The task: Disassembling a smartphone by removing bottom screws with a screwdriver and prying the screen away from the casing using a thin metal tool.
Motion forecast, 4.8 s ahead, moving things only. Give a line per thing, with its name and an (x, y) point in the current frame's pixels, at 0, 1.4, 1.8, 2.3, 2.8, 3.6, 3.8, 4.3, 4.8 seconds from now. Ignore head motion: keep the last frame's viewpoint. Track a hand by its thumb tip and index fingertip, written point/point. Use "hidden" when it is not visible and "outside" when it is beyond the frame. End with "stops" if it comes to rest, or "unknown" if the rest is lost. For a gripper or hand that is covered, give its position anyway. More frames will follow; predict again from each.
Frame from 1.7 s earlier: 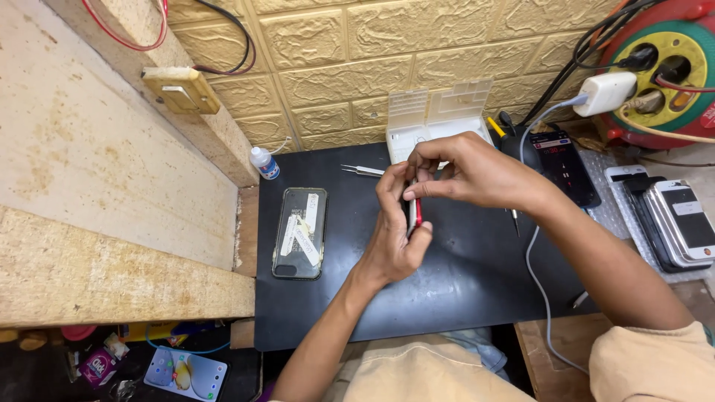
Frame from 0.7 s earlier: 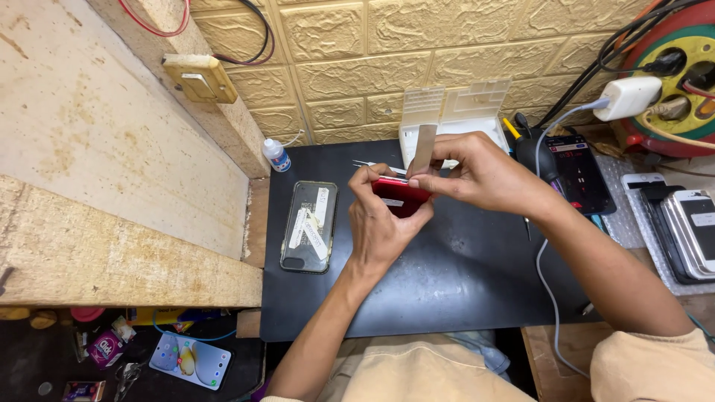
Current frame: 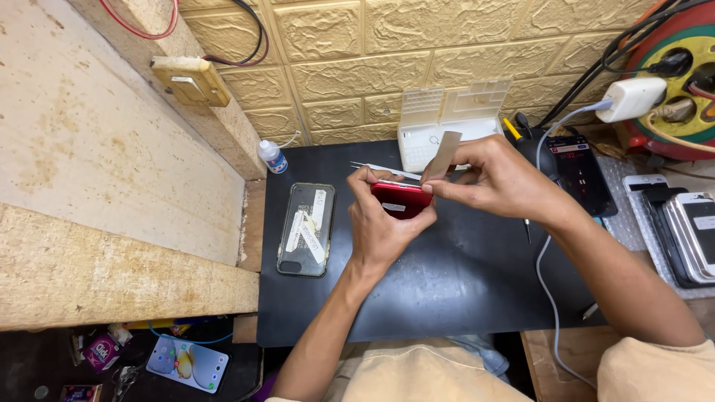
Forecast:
thin flat metal pry tool: (442, 156) (470, 209) (455, 226) (455, 221) (476, 191) (469, 195) (469, 192) (466, 176) (460, 175)
left hand: (434, 206)/(378, 180) (420, 198)/(382, 188) (421, 197)/(383, 187) (415, 196)/(382, 189) (410, 197)/(381, 192) (401, 188)/(382, 192) stops
right hand: (427, 189)/(426, 181) (431, 214)/(435, 209) (423, 230)/(424, 225) (425, 227)/(424, 221) (437, 203)/(440, 197) (437, 200)/(433, 194) (439, 197)/(436, 192) (431, 196)/(429, 187) (428, 197)/(425, 188)

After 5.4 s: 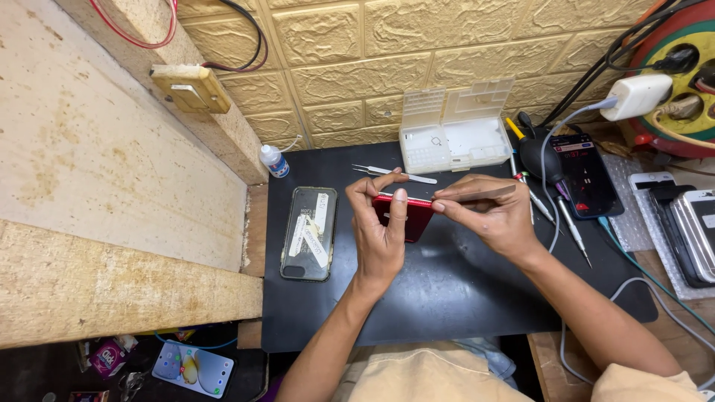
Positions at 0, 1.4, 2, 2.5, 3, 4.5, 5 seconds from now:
red smartphone with white front: (403, 217) (406, 219) (424, 214) (419, 215) (417, 216) stops
left hand: (399, 193)/(383, 196) (399, 197)/(392, 196) (435, 200)/(431, 196) (432, 198)/(433, 198) stops

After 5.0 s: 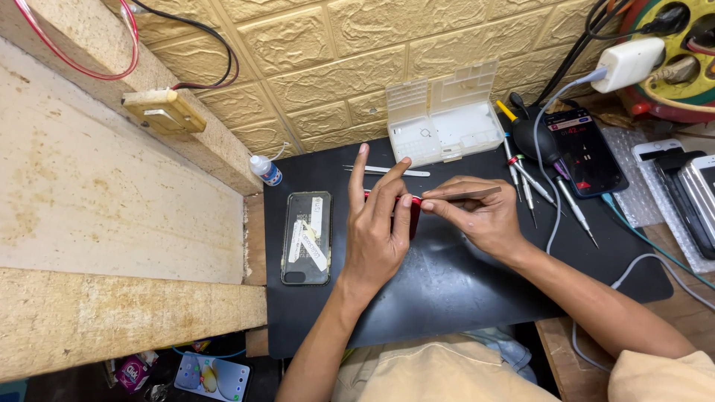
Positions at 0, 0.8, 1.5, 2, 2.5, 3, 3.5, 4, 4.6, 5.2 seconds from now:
thin flat metal pry tool: (465, 195) (462, 193) (459, 211) (465, 212) (459, 211) (453, 225) (447, 230) (457, 218) (463, 208) (458, 214)
left hand: (409, 194)/(411, 192) (418, 199)/(410, 199) (415, 207)/(414, 208) (424, 206)/(418, 207) (406, 212)/(417, 210) (414, 210)/(417, 210) (426, 206)/(417, 209) (412, 209)/(418, 211) (409, 208)/(415, 209) (416, 206)/(415, 209)
right hand: (428, 204)/(427, 192) (425, 200)/(422, 197) (423, 211)/(420, 210) (430, 220)/(430, 212) (424, 219)/(425, 208) (422, 229)/(423, 224) (422, 238)/(422, 232) (424, 225)/(423, 214) (425, 213)/(425, 207) (423, 212)/(421, 209)

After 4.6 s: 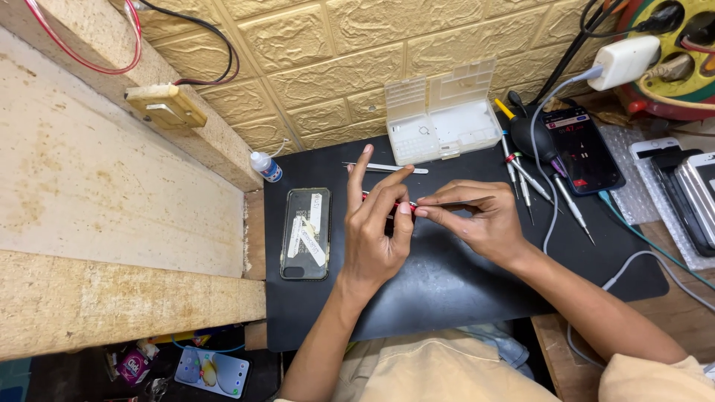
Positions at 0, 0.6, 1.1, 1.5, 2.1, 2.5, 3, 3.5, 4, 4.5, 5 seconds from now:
red smartphone with white front: (390, 214) (393, 213) (399, 219) (398, 223) (381, 197) (371, 208) (389, 201) (394, 201) (392, 201) (393, 200) (398, 201)
thin flat metal pry tool: (458, 202) (454, 208) (464, 215) (466, 203) (452, 181) (448, 195) (461, 205) (473, 192) (453, 183) (447, 205) (437, 220)
left hand: (405, 201)/(411, 203) (412, 200)/(411, 204) (419, 209)/(409, 217) (419, 209)/(402, 202) (377, 209)/(387, 167) (347, 183)/(373, 172) (395, 190)/(386, 172) (402, 184)/(400, 167) (394, 186)/(400, 176) (404, 184)/(404, 183) (419, 185)/(403, 190)
right hand: (421, 208)/(421, 201) (419, 206)/(416, 203) (431, 222)/(429, 214) (435, 215)/(435, 206) (422, 189)/(417, 193) (416, 207)/(412, 212) (431, 215)/(426, 219) (437, 195)/(434, 192) (418, 182)/(420, 173) (414, 200)/(420, 194) (415, 219)/(417, 214)

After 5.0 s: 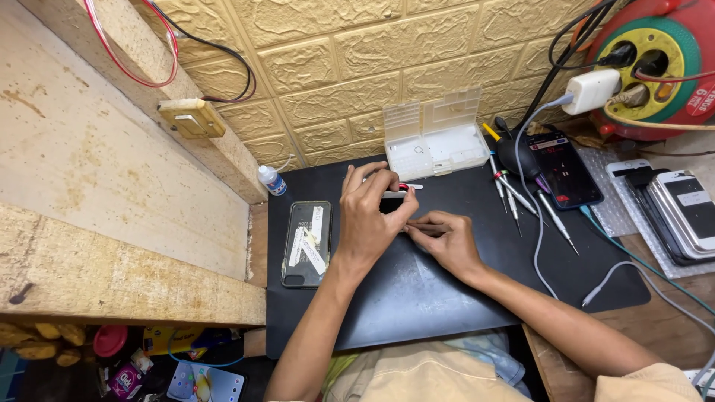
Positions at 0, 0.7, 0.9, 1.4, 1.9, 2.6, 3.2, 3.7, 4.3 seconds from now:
red smartphone with white front: (392, 205) (389, 208) (389, 206) (389, 205) (395, 205) (376, 226) (432, 226) (414, 211) (401, 216)
thin flat metal pry tool: (428, 227) (440, 209) (438, 210) (436, 217) (430, 229) (505, 217) (490, 222) stops
left hand: (411, 192)/(397, 195) (398, 179)/(402, 184) (395, 180)/(401, 185) (410, 195)/(396, 194) (411, 194)/(392, 192) (334, 203)/(318, 210) (391, 208)/(411, 209) (385, 219)/(372, 209) (429, 230)/(369, 207)
right hand: (408, 228)/(410, 223) (410, 206)/(412, 198) (409, 208)/(411, 202) (412, 215)/(412, 213) (408, 233)/(410, 227) (507, 244)/(512, 224) (427, 242)/(411, 199) (410, 191)/(383, 192) (421, 178)/(368, 196)

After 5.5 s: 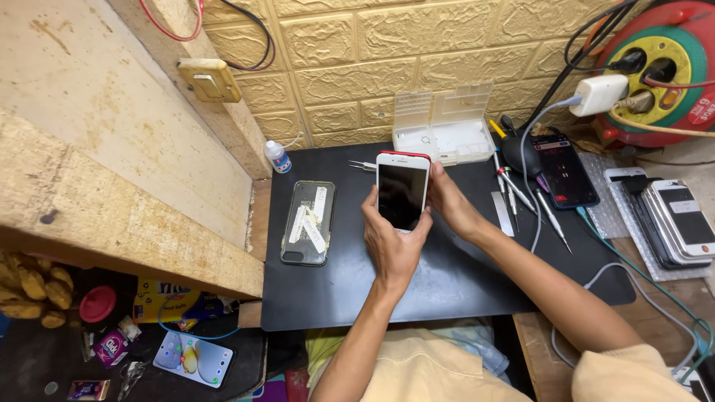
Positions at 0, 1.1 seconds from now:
red smartphone with white front: (402, 192) (410, 230)
left hand: (427, 212)/(375, 189) (389, 243)/(357, 217)
right hand: (436, 162)/(399, 163) (420, 265)/(413, 210)

